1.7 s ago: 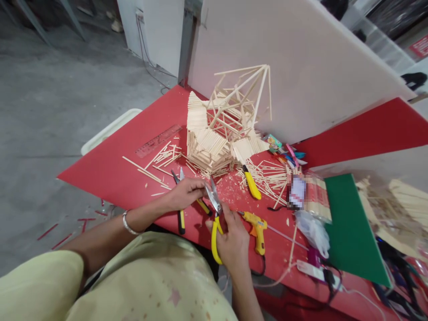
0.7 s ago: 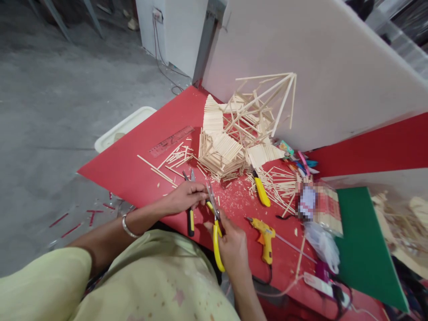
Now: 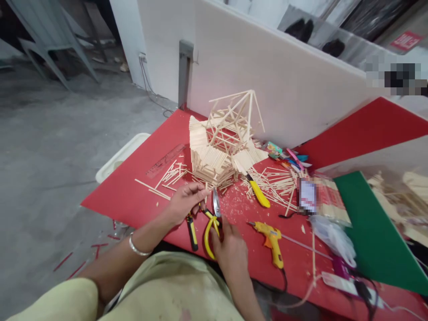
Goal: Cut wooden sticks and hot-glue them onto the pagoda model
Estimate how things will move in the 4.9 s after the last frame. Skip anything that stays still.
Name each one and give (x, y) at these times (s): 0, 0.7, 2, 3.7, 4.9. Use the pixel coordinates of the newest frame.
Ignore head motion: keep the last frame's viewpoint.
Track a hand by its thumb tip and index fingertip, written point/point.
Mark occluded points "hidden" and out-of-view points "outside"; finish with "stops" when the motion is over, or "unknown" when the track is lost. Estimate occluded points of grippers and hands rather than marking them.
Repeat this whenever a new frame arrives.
yellow hot glue gun: (272, 237) (272, 237) (272, 237) (272, 237) (262, 155)
short wooden stick: (206, 191) (225, 171) (228, 163) (228, 170) (223, 169)
left hand: (209, 192)/(206, 198) (226, 178)/(221, 175) (226, 167)/(224, 170) (226, 173)/(224, 176) (225, 176)/(220, 175)
right hand: (218, 229)/(224, 218) (228, 191)/(224, 186) (228, 172)/(229, 161) (256, 218)/(255, 207) (262, 167)/(275, 158)

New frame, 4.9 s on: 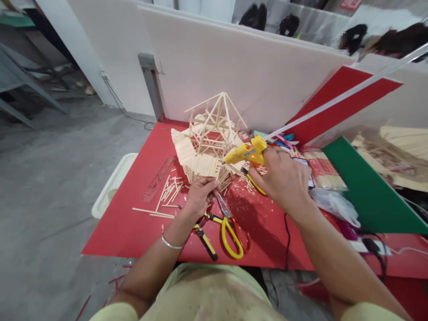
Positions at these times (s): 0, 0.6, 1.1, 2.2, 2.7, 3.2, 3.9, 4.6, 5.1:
left hand: (221, 182)/(216, 182) (220, 181)/(217, 182) (220, 181)/(216, 182) (220, 179)/(218, 182) (221, 176)/(219, 181) (222, 171)/(221, 178) (218, 169)/(219, 174) stops
right hand: (253, 165)/(263, 151) (248, 163)/(255, 151) (250, 163)/(253, 150) (252, 160)/(252, 148) (256, 162)/(257, 153) stops

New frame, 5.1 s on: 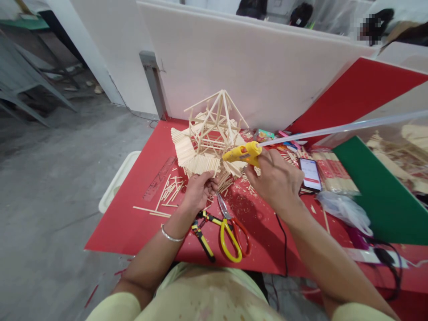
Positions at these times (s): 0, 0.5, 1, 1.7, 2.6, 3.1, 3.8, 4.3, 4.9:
yellow hot glue gun: (247, 153) (247, 153) (247, 153) (248, 153) (292, 172) (281, 198) (270, 224) stops
left hand: (215, 172)/(216, 178) (215, 172)/(216, 178) (215, 172)/(216, 178) (215, 172)/(216, 178) (209, 170)/(217, 175) (212, 174)/(219, 176) (210, 186)/(220, 191) (259, 185)/(260, 192) (266, 206)/(269, 196)
right hand: (254, 165)/(255, 153) (255, 164)/(256, 154) (254, 164)/(256, 154) (253, 165)/(256, 154) (279, 187)/(290, 180) unknown

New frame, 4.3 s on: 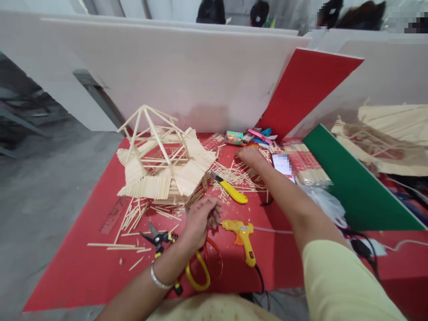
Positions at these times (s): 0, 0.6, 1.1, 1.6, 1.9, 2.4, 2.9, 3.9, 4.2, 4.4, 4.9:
thin wooden stick: hidden (228, 180) (161, 235) (164, 232) (164, 220) (165, 219) (165, 218) (163, 220) stops
left hand: (215, 198)/(220, 203) (195, 235)/(201, 221) (159, 244)/(167, 238) (161, 215)/(169, 215) (166, 207)/(172, 206) (165, 204)/(172, 203) stops
right hand: (238, 161)/(239, 153) (218, 193)/(216, 186) (165, 253)/(169, 232) (158, 233)/(159, 231) (159, 222)/(160, 222) (160, 221)/(162, 225) (159, 221)/(163, 229) (158, 221)/(161, 230) (157, 221)/(159, 229) stops

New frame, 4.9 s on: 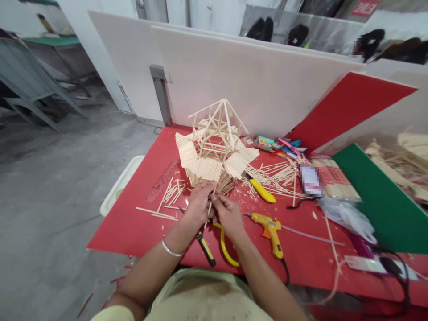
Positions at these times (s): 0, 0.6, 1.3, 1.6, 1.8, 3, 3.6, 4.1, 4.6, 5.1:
black and yellow snips: (203, 237) (203, 237) (203, 237) (203, 237) (203, 237) (205, 240) (206, 226) (207, 225) (209, 226) (211, 228)
thin wooden stick: (212, 198) (212, 198) (217, 200) (209, 204) (205, 204) (184, 200) (191, 207) (193, 206) (195, 210) (191, 210)
left hand: (217, 183)/(218, 185) (218, 184)/(218, 185) (217, 205)/(216, 207) (207, 209)/(207, 212) (204, 211)/(204, 214) (180, 209)/(183, 206) (185, 212)/(186, 222) (190, 212)/(190, 221) (193, 215)/(189, 228) (192, 211)/(192, 218)
right hand: (211, 196)/(208, 203) (212, 196)/(208, 204) (231, 239)/(232, 222) (223, 245)/(212, 225) (225, 242)/(217, 227) (215, 269)/(197, 252) (213, 247)/(208, 216) (208, 242)/(205, 218) (213, 243)/(209, 216) (217, 248)/(209, 222)

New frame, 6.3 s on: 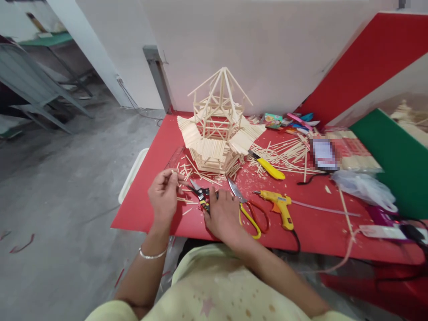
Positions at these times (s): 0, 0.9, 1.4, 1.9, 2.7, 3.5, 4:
scissors with yellow and red handles: (243, 202) (256, 214) (246, 212) (233, 207) (229, 206) (238, 198) (242, 203)
black and yellow snips: (204, 197) (212, 212) stops
thin wooden stick: (173, 176) (222, 184) (219, 192) (211, 191) (208, 187) (195, 187) (216, 180)
left hand: (179, 176)/(180, 173) (225, 186)/(224, 188) (224, 193)/(228, 198) (215, 192)/(215, 200) (212, 190)/(212, 196) (195, 180)/(197, 182) (220, 178)/(218, 178)
right hand: (204, 210)/(211, 188) (250, 226)/(255, 202) (240, 219)/(240, 198) (229, 217)/(231, 198) (231, 214)/(231, 199) (240, 207)/(245, 195) (276, 213)/(279, 203)

